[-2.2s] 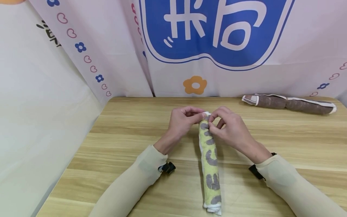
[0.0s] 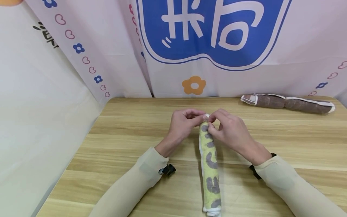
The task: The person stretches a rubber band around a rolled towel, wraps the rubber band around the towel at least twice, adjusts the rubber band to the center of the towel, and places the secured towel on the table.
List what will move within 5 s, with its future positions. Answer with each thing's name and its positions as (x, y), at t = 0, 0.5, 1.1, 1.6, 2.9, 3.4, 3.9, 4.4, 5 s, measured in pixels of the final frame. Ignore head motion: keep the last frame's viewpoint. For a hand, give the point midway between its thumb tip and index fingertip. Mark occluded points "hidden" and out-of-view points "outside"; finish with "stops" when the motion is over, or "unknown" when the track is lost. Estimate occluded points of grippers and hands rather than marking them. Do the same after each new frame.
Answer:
right hand: (206, 123) (202, 123) (206, 128) (204, 131) (206, 124) (206, 122) (201, 122) (203, 125) (203, 124)

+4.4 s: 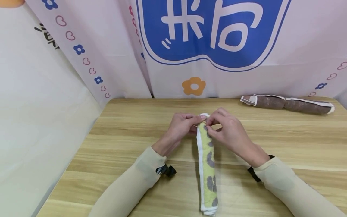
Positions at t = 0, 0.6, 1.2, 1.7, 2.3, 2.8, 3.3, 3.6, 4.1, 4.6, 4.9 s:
yellow and gray rolled towel: (207, 162) (208, 161) (208, 162) (208, 163) (205, 160) (204, 156) (206, 155) (210, 154) (212, 155) (208, 150) (211, 150)
thin orange rubber band: (204, 122) (204, 121) (205, 122) (206, 123) (203, 124) (202, 125) (202, 127) (205, 124) (202, 126) (197, 127) (201, 124)
left hand: (199, 119) (200, 119) (201, 119) (200, 119) (196, 116) (194, 113) (196, 115) (197, 115) (197, 116) (191, 112) (195, 112)
right hand: (203, 126) (203, 125) (205, 126) (207, 128) (204, 132) (204, 129) (198, 131) (201, 129) (199, 130) (195, 137) (199, 132)

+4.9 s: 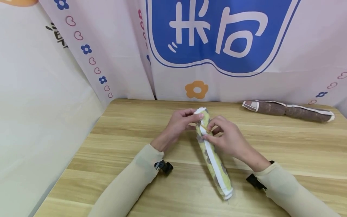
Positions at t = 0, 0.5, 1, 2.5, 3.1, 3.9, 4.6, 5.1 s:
yellow and gray rolled towel: (213, 153) (217, 152) (214, 153) (215, 152) (205, 158) (212, 157) (204, 156) (215, 159)
thin orange rubber band: (204, 127) (204, 126) (200, 129) (203, 128) (201, 131) (207, 128) (198, 132) (206, 129)
left hand: (198, 115) (199, 117) (195, 119) (200, 118) (199, 122) (200, 120) (193, 120) (198, 123)
right hand: (201, 135) (201, 132) (199, 137) (198, 135) (197, 139) (201, 133) (198, 144) (202, 135)

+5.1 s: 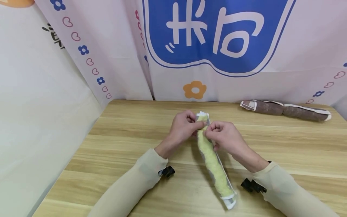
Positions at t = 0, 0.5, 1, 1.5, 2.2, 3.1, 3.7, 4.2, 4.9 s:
yellow and gray rolled towel: (213, 159) (212, 158) (215, 150) (216, 152) (207, 146) (210, 148) (205, 146) (206, 142) (208, 146)
left hand: (196, 123) (197, 121) (199, 120) (200, 121) (196, 115) (196, 121) (197, 117) (199, 116) (197, 119)

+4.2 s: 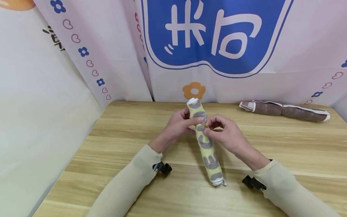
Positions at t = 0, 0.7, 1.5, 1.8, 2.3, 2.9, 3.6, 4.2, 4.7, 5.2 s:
yellow and gray rolled towel: (205, 143) (207, 146) (198, 146) (200, 145) (196, 145) (193, 142) (198, 138) (198, 139) (200, 140) (203, 145)
thin orange rubber band: (203, 125) (202, 127) (197, 132) (197, 132) (195, 130) (192, 134) (202, 129) (197, 130) (200, 129) (202, 133)
left hand: (198, 117) (197, 120) (192, 118) (192, 118) (191, 118) (188, 116) (196, 119) (190, 120) (193, 120) (196, 124)
right hand: (200, 129) (201, 135) (200, 143) (197, 140) (194, 136) (190, 147) (197, 133) (194, 139) (195, 135) (199, 138)

